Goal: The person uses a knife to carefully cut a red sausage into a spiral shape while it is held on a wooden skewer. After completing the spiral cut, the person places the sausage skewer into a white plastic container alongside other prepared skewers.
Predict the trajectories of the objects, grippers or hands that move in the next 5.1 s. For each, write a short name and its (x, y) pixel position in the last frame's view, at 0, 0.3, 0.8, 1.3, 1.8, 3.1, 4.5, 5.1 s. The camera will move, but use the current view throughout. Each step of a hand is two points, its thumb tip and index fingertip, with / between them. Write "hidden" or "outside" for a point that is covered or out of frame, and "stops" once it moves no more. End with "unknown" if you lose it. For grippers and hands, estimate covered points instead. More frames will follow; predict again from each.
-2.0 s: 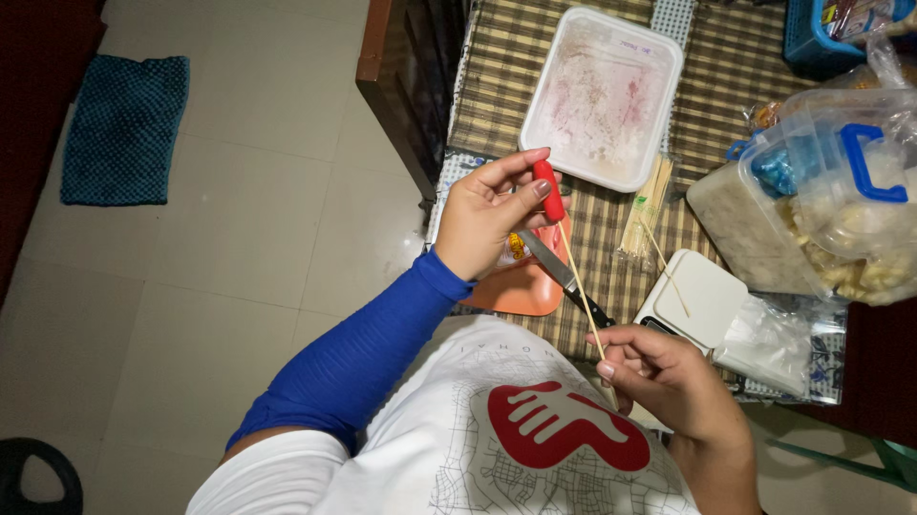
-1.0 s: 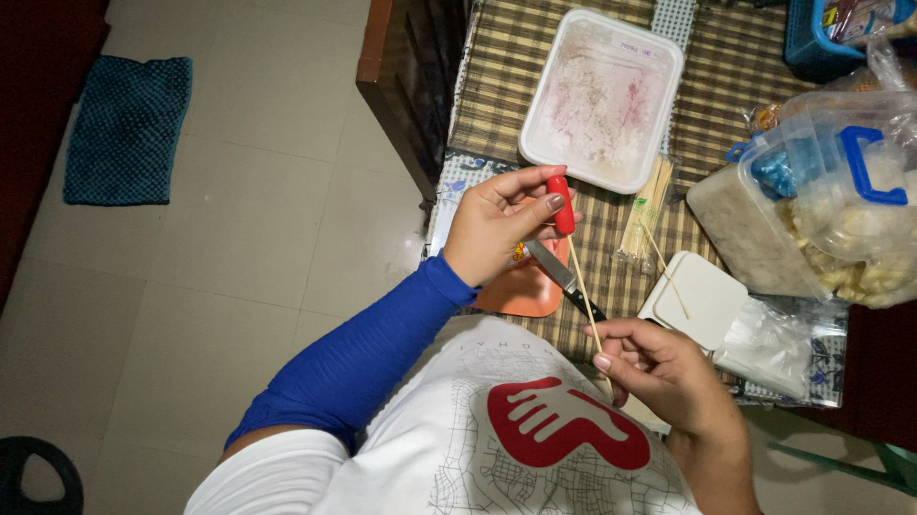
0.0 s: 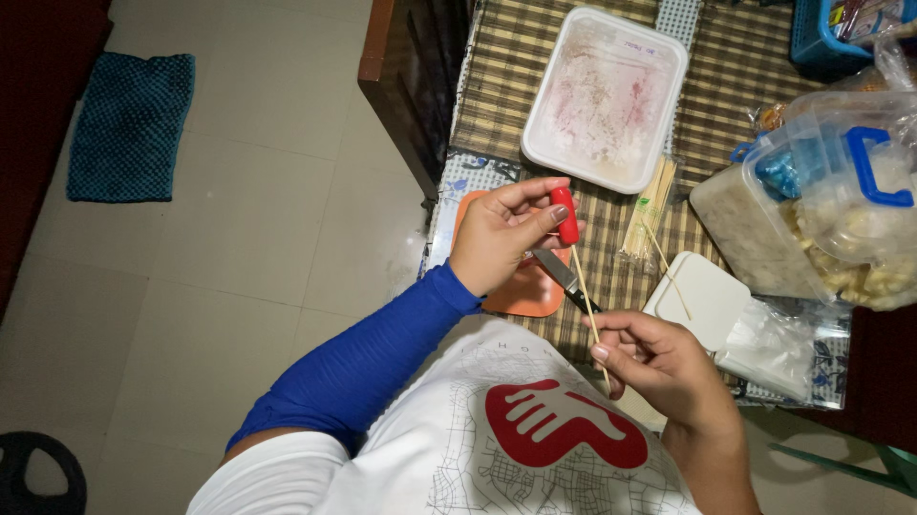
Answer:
red sausage on a wooden skewer: (567, 226) (565, 226) (557, 227) (559, 228) (565, 218) (534, 210) (548, 241) (549, 238)
black-handled kitchen knife: (562, 272) (562, 272) (562, 272) (562, 272) (562, 272) (584, 231) (585, 246) (583, 242)
left hand: (557, 212)/(566, 184) (556, 212)/(564, 183) (542, 194)/(562, 188) (543, 198)/(563, 189) (542, 210)/(562, 194) (518, 222)/(531, 201) (534, 242)/(552, 231) (536, 239)/(556, 227)
right hand: (598, 350)/(585, 323) (597, 347)/(585, 321) (593, 344)/(582, 317) (588, 336)/(577, 306) (571, 320)/(561, 294) (603, 281)/(603, 260) (606, 287)/(607, 270) (606, 287)/(609, 268)

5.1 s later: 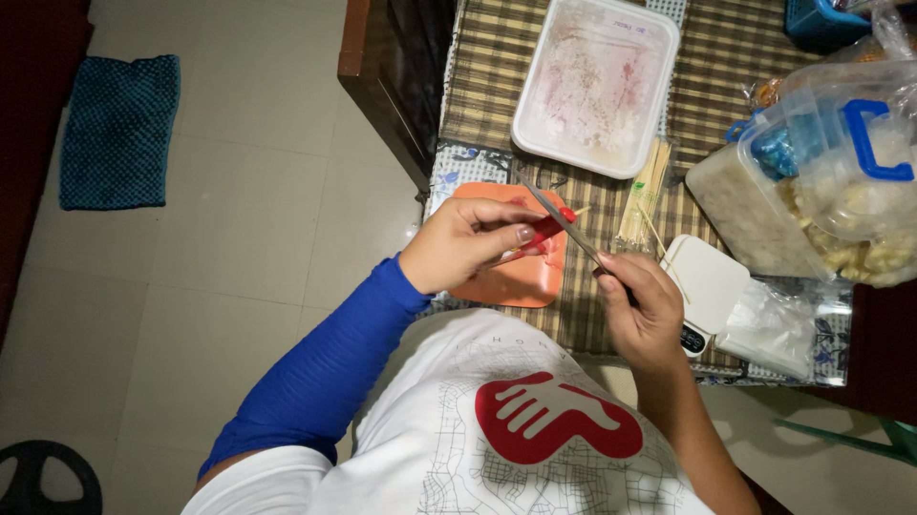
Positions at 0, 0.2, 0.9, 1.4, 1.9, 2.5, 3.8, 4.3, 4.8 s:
red sausage on a wooden skewer: (540, 230) (541, 228) (539, 221) (539, 217) (538, 213) (539, 211) (535, 209) stops
left hand: (527, 232)/(547, 218) (525, 231)/(544, 216) (532, 235)/(543, 209) (535, 232)/(535, 201) (531, 227)/(535, 198) (530, 226)/(531, 194) stops
right hand: (600, 278)/(603, 259) (606, 281)/(607, 261) (606, 285)/(608, 264) (603, 286)/(607, 267) (605, 289)/(607, 269) (604, 287)/(610, 268) (600, 290)/(605, 270) (598, 292)/(602, 274) (592, 296)/(596, 275)

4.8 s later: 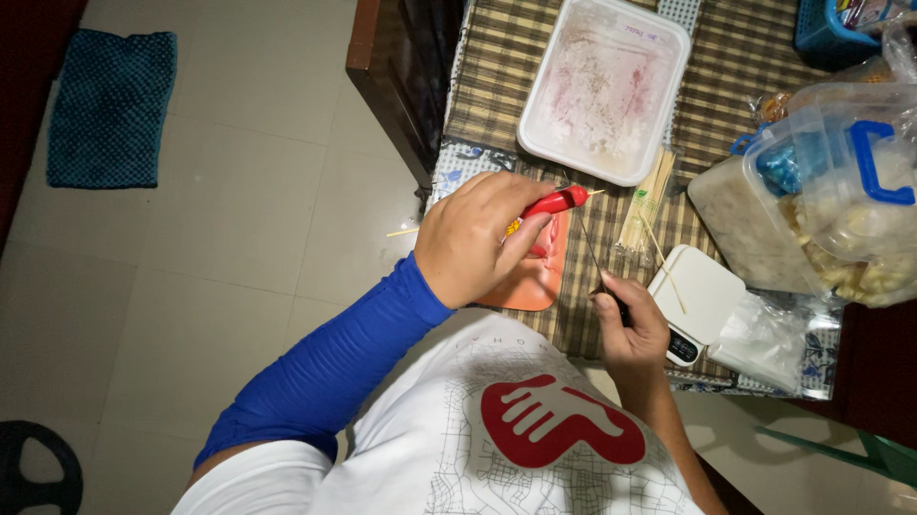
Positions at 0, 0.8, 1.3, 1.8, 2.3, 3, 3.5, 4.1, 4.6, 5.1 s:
left hand: (544, 215)/(548, 188) (535, 222)/(543, 190) (537, 219)/(542, 193) (541, 213)/(543, 185) (530, 216)/(535, 192) (531, 211)/(529, 186) (547, 225)/(549, 209) (541, 232)/(547, 208) (534, 232)/(539, 217) (537, 223)/(542, 202)

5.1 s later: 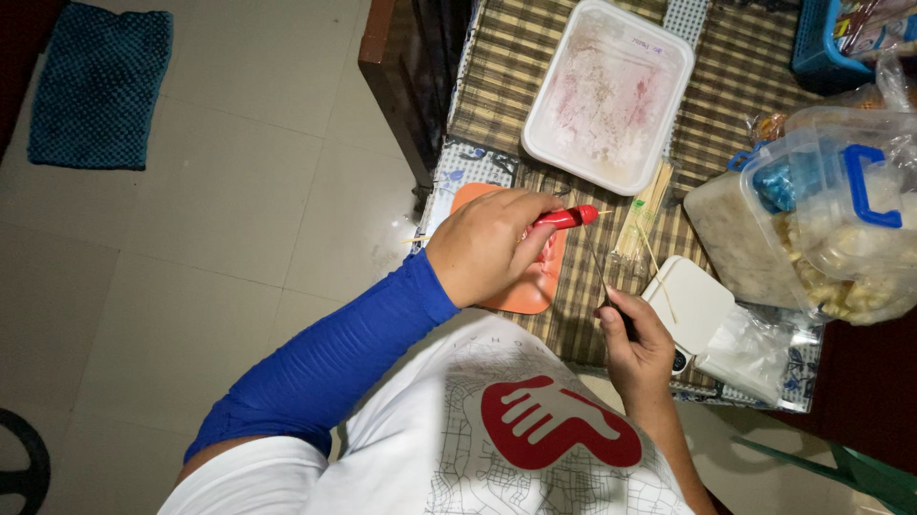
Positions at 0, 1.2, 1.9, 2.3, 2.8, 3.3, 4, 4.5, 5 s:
red sausage on a wooden skewer: (562, 219) (557, 211) (550, 216) (550, 218) (558, 210) (561, 204) (554, 201) (564, 199) (555, 208)
left hand: (551, 224)/(556, 204) (544, 225)/(550, 197) (542, 221)/(543, 209) (538, 230)/(544, 208) (547, 229)/(542, 210) (539, 241)/(548, 207) (543, 216)/(545, 194) (543, 232)/(550, 198) (545, 219)/(546, 200)

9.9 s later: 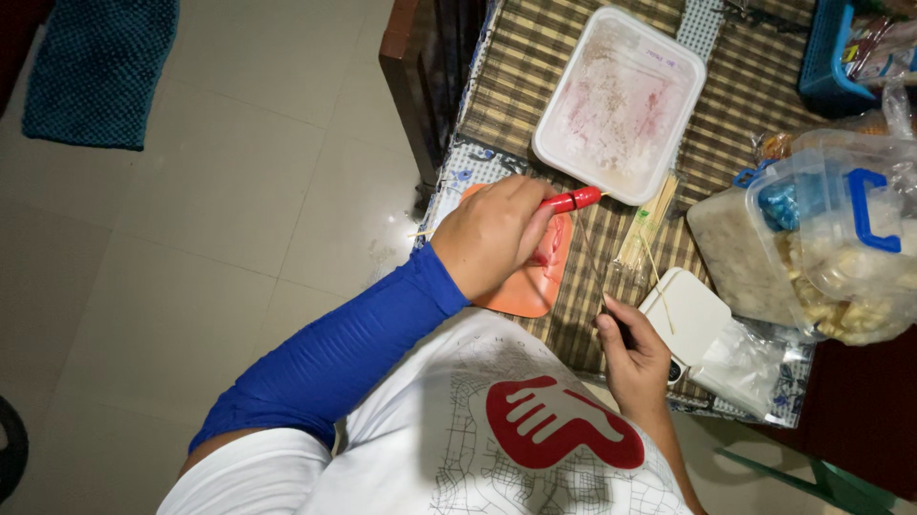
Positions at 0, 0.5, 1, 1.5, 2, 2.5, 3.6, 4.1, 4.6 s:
red sausage on a wooden skewer: (567, 202) (564, 201) (567, 202) (553, 214) (576, 241) (585, 249) (577, 233) stops
black-handled kitchen knife: (592, 263) (590, 264) (588, 266) (654, 255) (695, 179) (709, 158) (588, 236) (594, 250) (589, 252)
left hand: (551, 210)/(550, 198) (547, 215)/(547, 198) (538, 225)/(544, 200) (536, 225)/(541, 207) (556, 257)/(562, 240) (560, 256)/(570, 266) (552, 243)/(553, 247) (560, 253)/(559, 242) (554, 255)/(552, 237)
right hand: (601, 321)/(607, 299) (600, 323)/(604, 303) (598, 324)/(601, 303) (611, 296)/(620, 276) (625, 232)/(624, 242) (638, 225)/(634, 223) (616, 277)/(616, 272) (614, 285)/(613, 280) (606, 292)/(608, 284)

